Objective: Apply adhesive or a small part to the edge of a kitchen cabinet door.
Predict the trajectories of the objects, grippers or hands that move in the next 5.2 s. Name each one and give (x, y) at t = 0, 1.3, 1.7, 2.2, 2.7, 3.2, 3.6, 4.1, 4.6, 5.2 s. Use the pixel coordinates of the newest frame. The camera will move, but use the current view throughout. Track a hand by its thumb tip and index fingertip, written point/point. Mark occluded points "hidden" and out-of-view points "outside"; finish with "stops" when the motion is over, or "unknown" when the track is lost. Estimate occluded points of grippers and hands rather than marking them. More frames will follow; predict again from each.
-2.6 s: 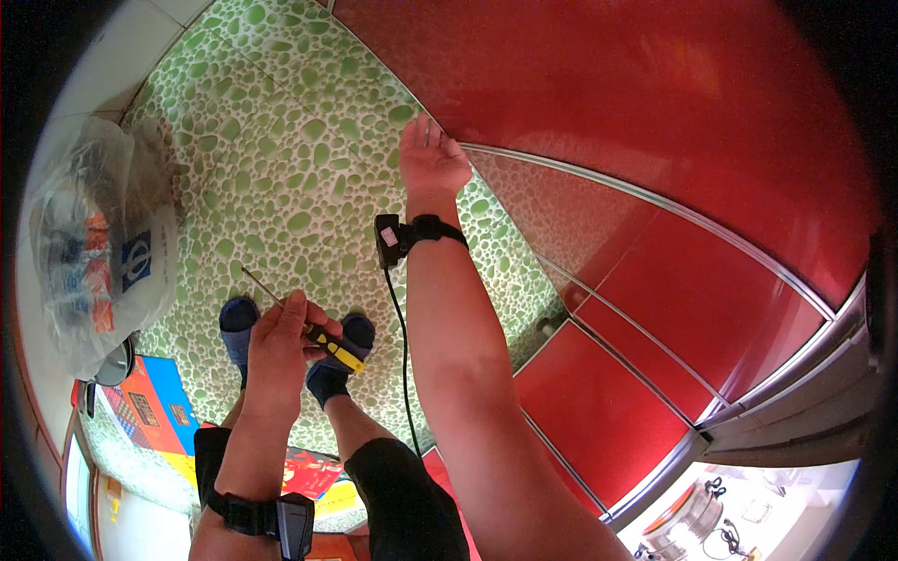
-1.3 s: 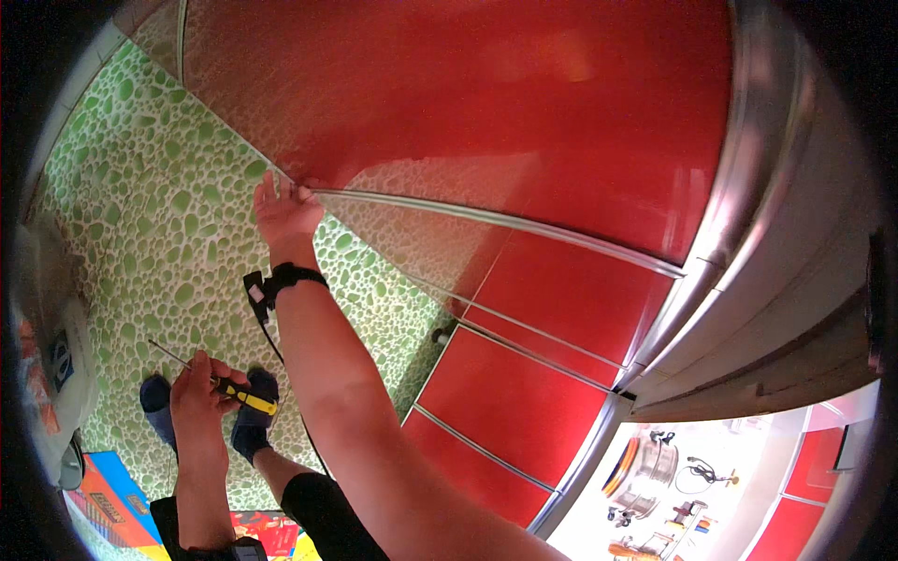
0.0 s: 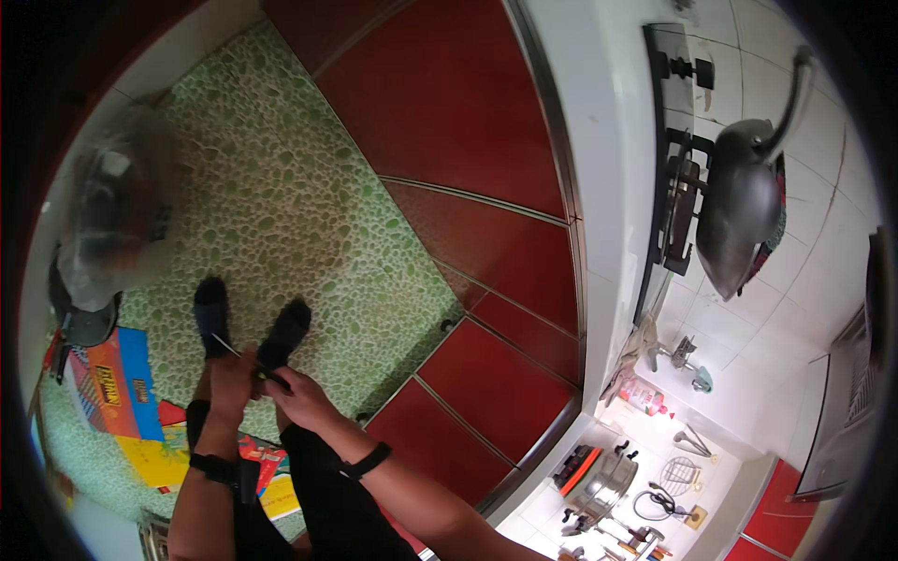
yellow and black screwdriver: (261, 372) (284, 444) (295, 436) (300, 434) (299, 438) (307, 433) (348, 434) (408, 464) (445, 460) (450, 467)
left hand: (250, 356)/(252, 364) (535, 118)/(522, 120) (553, 136)/(531, 143) (560, 147)/(537, 149) (471, 208)/(449, 211) (266, 340)/(264, 350) (152, 415)/(152, 418) (180, 446)/(185, 449) (140, 438)/(145, 437) (94, 395)/(99, 395)
right hand: (265, 382)/(269, 376) (282, 444)/(275, 451) (293, 437)/(286, 446) (297, 436)/(288, 443) (295, 438)/(287, 446) (303, 430)/(297, 438) (338, 419)/(330, 425) (396, 440)/(390, 443) (430, 427)/(423, 433) (419, 434)/(414, 439)

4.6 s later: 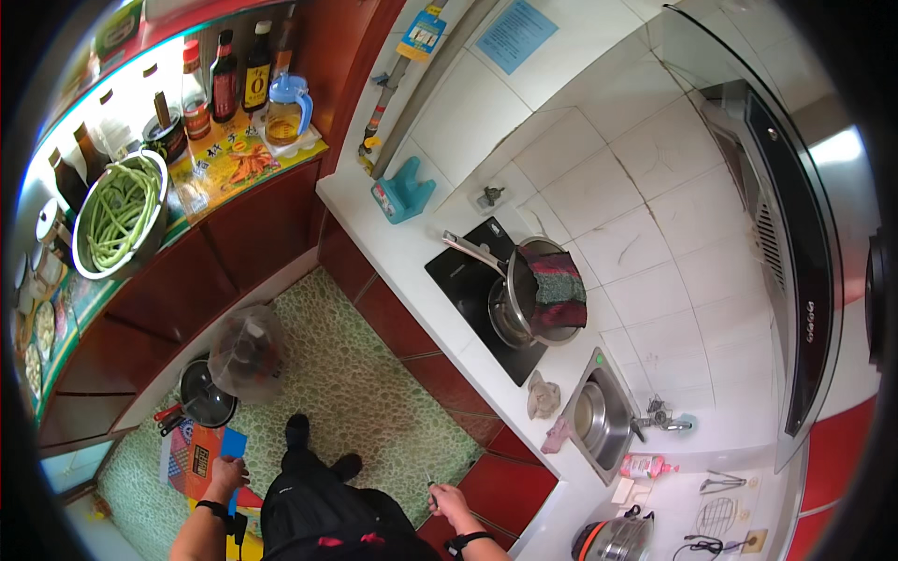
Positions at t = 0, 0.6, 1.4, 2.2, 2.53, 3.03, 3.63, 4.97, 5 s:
yellow and black screwdriver: (431, 491) (439, 498) (450, 513) outside outside outside stops
red cabinet door with metal trim: (442, 381) (442, 381) (442, 381) (442, 381) (442, 381) (442, 381) (442, 381) (446, 415) (447, 417)
left hand: (242, 460)/(244, 464) (223, 424)/(226, 428) (227, 377)/(224, 368) (252, 397)/(252, 392) (261, 410)/(256, 417) (279, 445)/(277, 447) (238, 456)/(241, 460) (359, 413)/(360, 420) (357, 417)/(358, 425)
right hand: (431, 487)/(429, 494) (423, 489)/(421, 497) (427, 503)/(423, 505) outside outside outside (450, 470)/(447, 474) (459, 436)/(448, 434) (459, 437)/(448, 435)

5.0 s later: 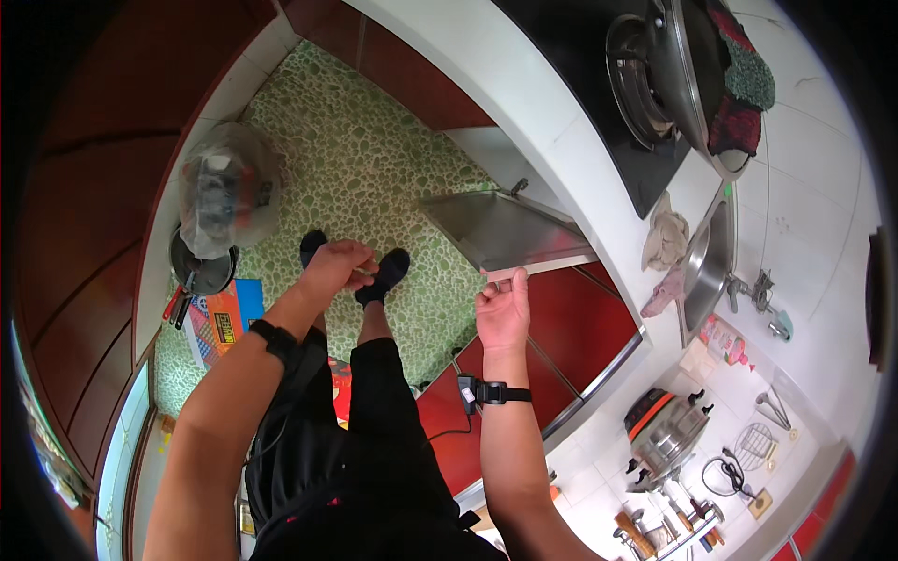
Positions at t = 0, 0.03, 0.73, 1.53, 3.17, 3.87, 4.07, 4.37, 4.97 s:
red cabinet door with metal trim: (505, 233) (507, 234) (513, 260) (524, 263) stops
red cabinet door with metal trim: (418, 81) (418, 81) (418, 81) (404, 81) (310, 93) stops
left hand: (368, 244)/(372, 252) (366, 251)/(370, 258) (479, 111)/(491, 118) (500, 63)/(505, 69) (205, 338)/(209, 322) (212, 221)/(204, 217) (237, 239)/(230, 229) (264, 276)/(258, 264) (249, 330)/(248, 322)
right hand: (525, 273)/(508, 265) (525, 274)/(508, 266) (535, 324)/(520, 321) (542, 337)/(527, 328) (498, 309)/(490, 305) (445, 420)/(443, 414) (502, 469)/(500, 464) (523, 485)/(521, 487) (525, 494)/(521, 492)

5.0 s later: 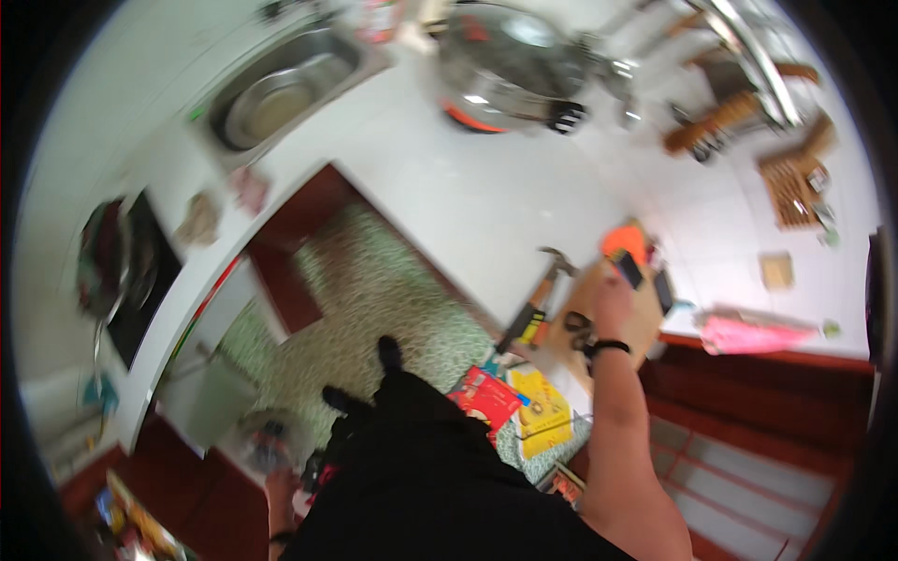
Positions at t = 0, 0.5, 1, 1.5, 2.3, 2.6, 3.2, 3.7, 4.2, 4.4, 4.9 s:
red cabinet door with metal trim: (281, 292) (281, 292) (281, 292) (281, 292) (281, 292) (281, 292) (281, 292) (281, 292) (287, 287) (302, 284) (304, 256)
white square adhesive pad: (486, 325) (343, 373) (247, 444) (223, 466) (224, 471) (232, 471) (262, 481) (285, 451) (285, 427) (289, 393) (302, 401)
left hand: (297, 476)/(296, 474) (285, 388)/(306, 393) (252, 430)/(258, 423) (222, 460)/(224, 456) (222, 466)/(223, 463) (229, 465)/(232, 462) (259, 479)/(262, 478) (281, 450)/(285, 448) (276, 430)/(279, 428) (290, 398)/(288, 397) (241, 368)/(233, 358)
right hand: (608, 280)/(610, 282) (368, 363)/(364, 359) (262, 437)/(249, 439) outside (164, 483)/(162, 479) (308, 390)/(313, 385) (366, 391)/(367, 390) (325, 361)/(335, 353) (304, 338)/(318, 327) (331, 320)/(344, 317) (320, 304)/(329, 303)

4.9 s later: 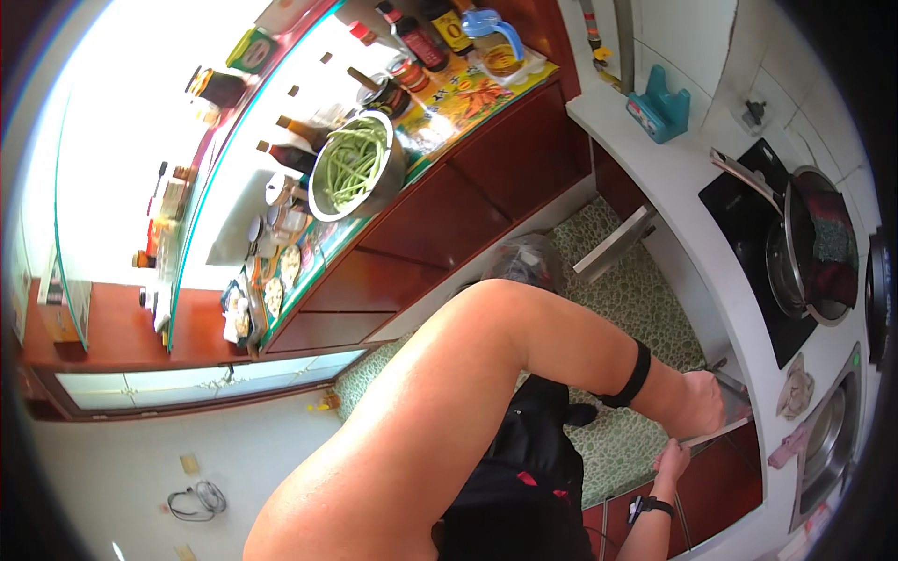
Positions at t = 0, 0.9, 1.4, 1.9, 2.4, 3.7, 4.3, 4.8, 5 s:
red cabinet door with metal trim: (716, 425) (708, 426) (707, 415) (719, 359) (718, 355) (746, 338) (724, 352) (712, 352) (709, 350)
white square adhesive pad: (607, 421) (581, 428) (601, 409) (687, 360) (701, 341) (739, 283) (713, 313) (713, 323) (710, 323)
left hand: (684, 426)/(694, 415) (583, 422)/(580, 418) (602, 402)/(609, 396) (670, 373)/(692, 364) (689, 354)/(696, 344) (743, 300)/(749, 283) (723, 318)/(725, 317) (713, 338)/(725, 334) (711, 338)/(723, 333)
right hand: (675, 437)/(671, 443) (669, 467)/(666, 472) (668, 450)/(665, 460) (683, 369)/(682, 378) (696, 357)/(698, 366) (722, 343)/(722, 343) (720, 358)/(725, 353) (725, 354)/(732, 350) (725, 352)/(731, 350)

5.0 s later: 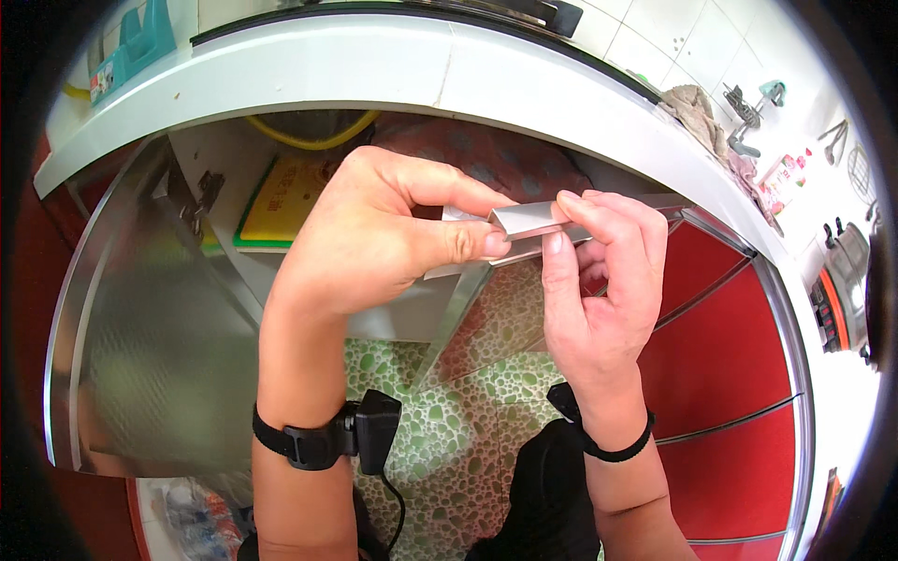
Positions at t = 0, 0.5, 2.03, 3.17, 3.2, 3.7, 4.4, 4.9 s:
red cabinet door with metal trim: (519, 302) (504, 298) (519, 275) (497, 280) (505, 281) (679, 358) (712, 358) (712, 358)
white square adhesive pad: (460, 236) (451, 212) (400, 182) (391, 200) (399, 208) (557, 326) (614, 304) (601, 319)
left hand: (504, 250)/(510, 210) (473, 223)/(464, 193) (396, 146)/(383, 148) (388, 191)/(395, 161) (390, 197)/(396, 159) (554, 300)/(556, 255) (614, 282)/(599, 261) (593, 310)/(575, 294)
right hand: (559, 237)/(571, 201) (547, 226)/(556, 191) (508, 188)/(515, 129) (531, 250)/(549, 175) (534, 263)/(554, 186) (734, 459)/(698, 388) (608, 383)/(629, 366) (591, 361)/(617, 346)

